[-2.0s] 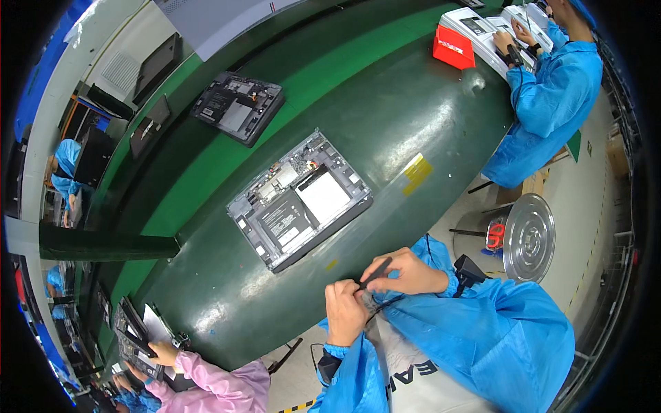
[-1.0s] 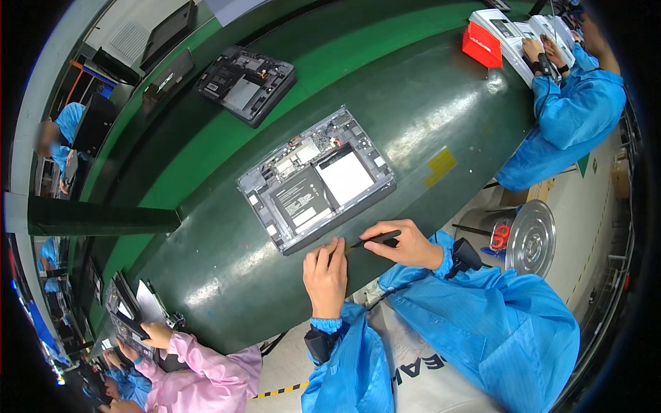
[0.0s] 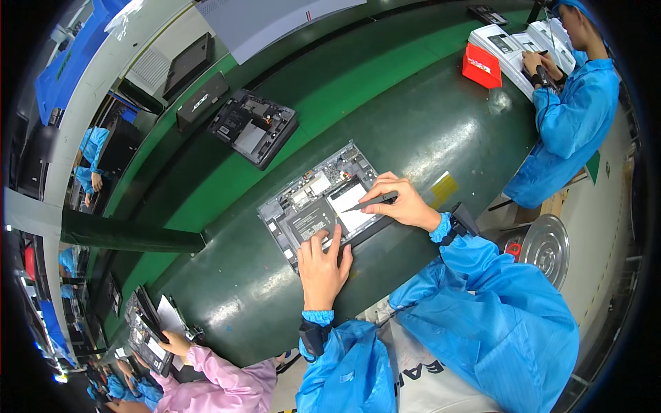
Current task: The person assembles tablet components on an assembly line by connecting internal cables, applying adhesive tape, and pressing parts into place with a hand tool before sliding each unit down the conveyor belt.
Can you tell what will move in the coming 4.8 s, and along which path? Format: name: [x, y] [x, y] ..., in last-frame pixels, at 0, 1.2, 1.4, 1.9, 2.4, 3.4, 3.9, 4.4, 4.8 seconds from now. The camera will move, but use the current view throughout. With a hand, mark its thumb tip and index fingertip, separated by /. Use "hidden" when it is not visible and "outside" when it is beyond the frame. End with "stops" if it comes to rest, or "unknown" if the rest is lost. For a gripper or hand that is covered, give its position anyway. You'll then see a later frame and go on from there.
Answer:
black tweezers: [372, 201] [397, 240] [381, 260] [379, 266] [426, 189] [331, 146] [329, 147] [361, 120] [386, 185]
open tablet chassis: [324, 204] [324, 204] [324, 204] [324, 204] [324, 204] [324, 204] [324, 204] [324, 204] [340, 192]
left hand: [346, 248]/[339, 228] [343, 276]/[347, 263] [342, 284]/[343, 266] [344, 286]/[350, 266] [313, 304]/[321, 290] [351, 204]/[355, 186] [353, 202]/[354, 184] [340, 178]/[330, 165] [289, 247]/[271, 237]
right hand: [367, 211]/[363, 200] [384, 253]/[381, 249] [376, 267]/[374, 261] [371, 273]/[368, 267] [424, 197]/[421, 189] [329, 149]/[327, 137] [328, 152]/[326, 139] [359, 124]/[358, 118] [376, 188]/[375, 179]

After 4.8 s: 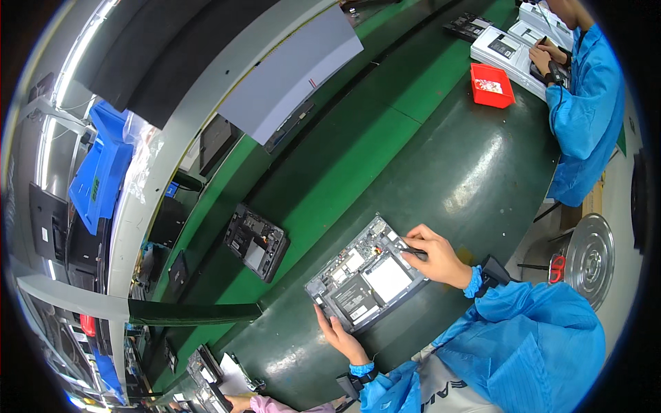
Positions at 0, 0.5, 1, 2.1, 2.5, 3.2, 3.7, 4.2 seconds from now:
black tweezers: [413, 251] [376, 149] [394, 231] [382, 255] stops
open tablet chassis: [367, 274] [331, 184] [289, 213] stops
black foam pad: hidden [340, 213] [277, 266] stops
left hand: [332, 317]/[315, 308] [343, 317]/[321, 309] [384, 285]/[378, 270] stops
right hand: [403, 257]/[403, 246] [367, 151]/[365, 158] [385, 240]/[385, 240] [388, 260]/[382, 252] stops

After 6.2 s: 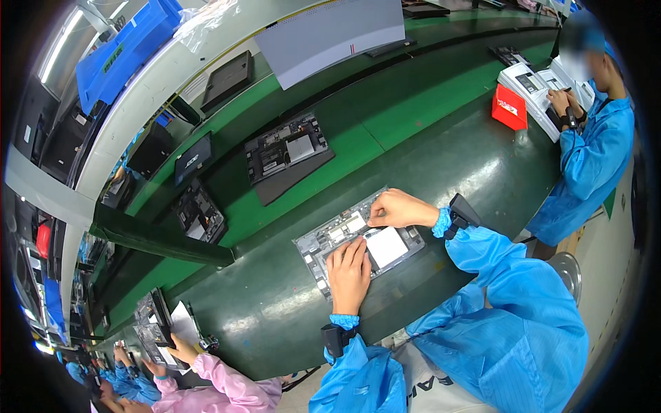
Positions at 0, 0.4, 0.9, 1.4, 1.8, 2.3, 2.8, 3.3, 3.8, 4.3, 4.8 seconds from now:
black tweezers: [372, 221] [371, 220] [373, 220] [373, 220] [370, 220] [370, 221] [373, 219] [359, 209] [352, 207] [372, 223] [406, 326]
left hand: [366, 255]/[364, 241] [365, 257]/[362, 242] [364, 256]/[362, 242] [365, 255]/[363, 241] [363, 256]/[361, 242] [362, 256]/[361, 241] [364, 255]/[362, 240] [363, 253]/[362, 240] [364, 254]/[362, 241] [358, 261]/[361, 240] [386, 335]/[387, 329]
right hand: [371, 223]/[376, 219] [368, 224]/[373, 218] [370, 224]/[375, 219] [370, 223]/[374, 218] [366, 225]/[372, 220] [367, 224]/[371, 219] [370, 223]/[374, 218] [358, 228]/[360, 209] [358, 229]/[360, 212] [374, 234]/[362, 229] [401, 334]/[396, 323]

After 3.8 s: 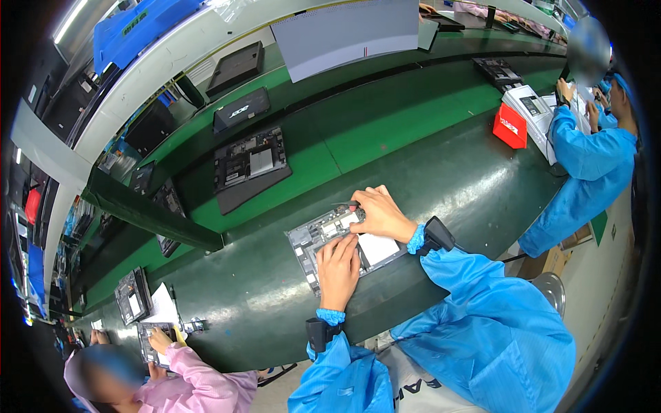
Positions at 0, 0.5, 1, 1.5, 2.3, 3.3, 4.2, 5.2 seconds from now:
black tweezers: [349, 204] [366, 222] [393, 327] [440, 275] [417, 302] [455, 253] [412, 301] [407, 279]
clear film strip with yellow tape: hidden hidden [444, 254] [444, 254] [403, 358] [374, 304] [366, 297] [365, 296]
left hand: [356, 252]/[355, 238] [349, 258]/[355, 237] [372, 335]/[373, 329] [393, 320]/[386, 294] [387, 342]/[399, 347] [351, 315]/[360, 304] [388, 313]/[387, 307] [393, 308]/[385, 291]
right hand: [353, 227]/[356, 209] [368, 233]/[356, 226] [387, 335]/[383, 323] [421, 286]/[423, 281] [420, 310]/[422, 320] [449, 270]/[448, 270] [400, 313]/[399, 305] [397, 286]/[393, 276]

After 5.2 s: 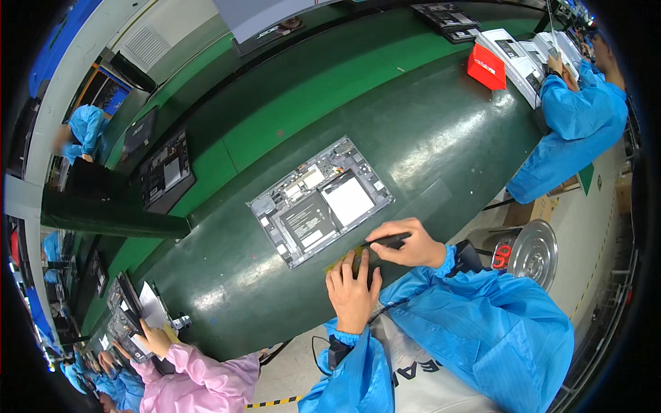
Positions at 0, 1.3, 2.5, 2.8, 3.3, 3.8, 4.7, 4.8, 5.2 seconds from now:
black tweezers: [386, 240] [355, 193] [392, 244] [390, 251] [421, 181] [328, 134] [320, 148] [321, 147] [344, 105]
left hand: [375, 270]/[364, 253] [339, 242]/[333, 223] [361, 279]/[359, 258] [356, 274]/[357, 257] [345, 272]/[348, 255] [343, 192]/[337, 172] [345, 196]/[347, 178] [347, 194]/[348, 177] [337, 173]/[330, 155]
right hand: [375, 248]/[369, 237] [350, 205]/[348, 197] [382, 253]/[383, 245] [381, 256]/[379, 247] [410, 193]/[408, 185] [328, 133]/[324, 116] [319, 150]/[317, 137] [319, 149]/[317, 136] [351, 109]/[345, 107]

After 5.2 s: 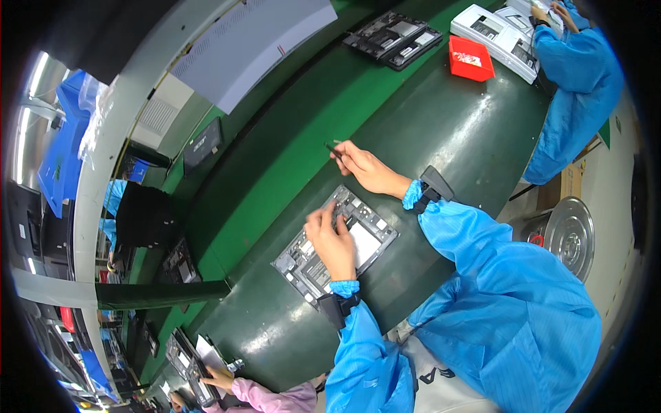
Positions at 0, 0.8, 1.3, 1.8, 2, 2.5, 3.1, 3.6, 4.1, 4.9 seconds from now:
black tweezers: [335, 152] [370, 137] [450, 238] [411, 252] [410, 253] [441, 213] [475, 80] [477, 79] [474, 78] [472, 76]
open tablet chassis: [335, 246] [290, 158] [276, 156] stops
clear film strip with yellow tape: [367, 306] [367, 306] [372, 293] [375, 280] [375, 277] [374, 284] [367, 294] hidden hidden hidden
open tablet chassis: [385, 36] [385, 36] [385, 36] [385, 36] [385, 36] [385, 36] [385, 36] [403, 32] [423, 33] [417, 39]
left hand: [346, 219]/[335, 203] [288, 198]/[271, 189] [389, 308]/[384, 289] [398, 293]/[395, 275] [399, 291]/[394, 272] [395, 293]/[390, 274] [309, 109]/[319, 106] [341, 69]/[342, 70] [351, 69]/[351, 71] [371, 74]/[360, 71]
right hand: [342, 155]/[337, 153] [362, 141]/[369, 143] [444, 241]/[439, 242] [406, 258]/[403, 253] [405, 258]/[401, 253] [430, 213]/[426, 210] [468, 72]/[466, 75] [474, 70]/[471, 73] stops

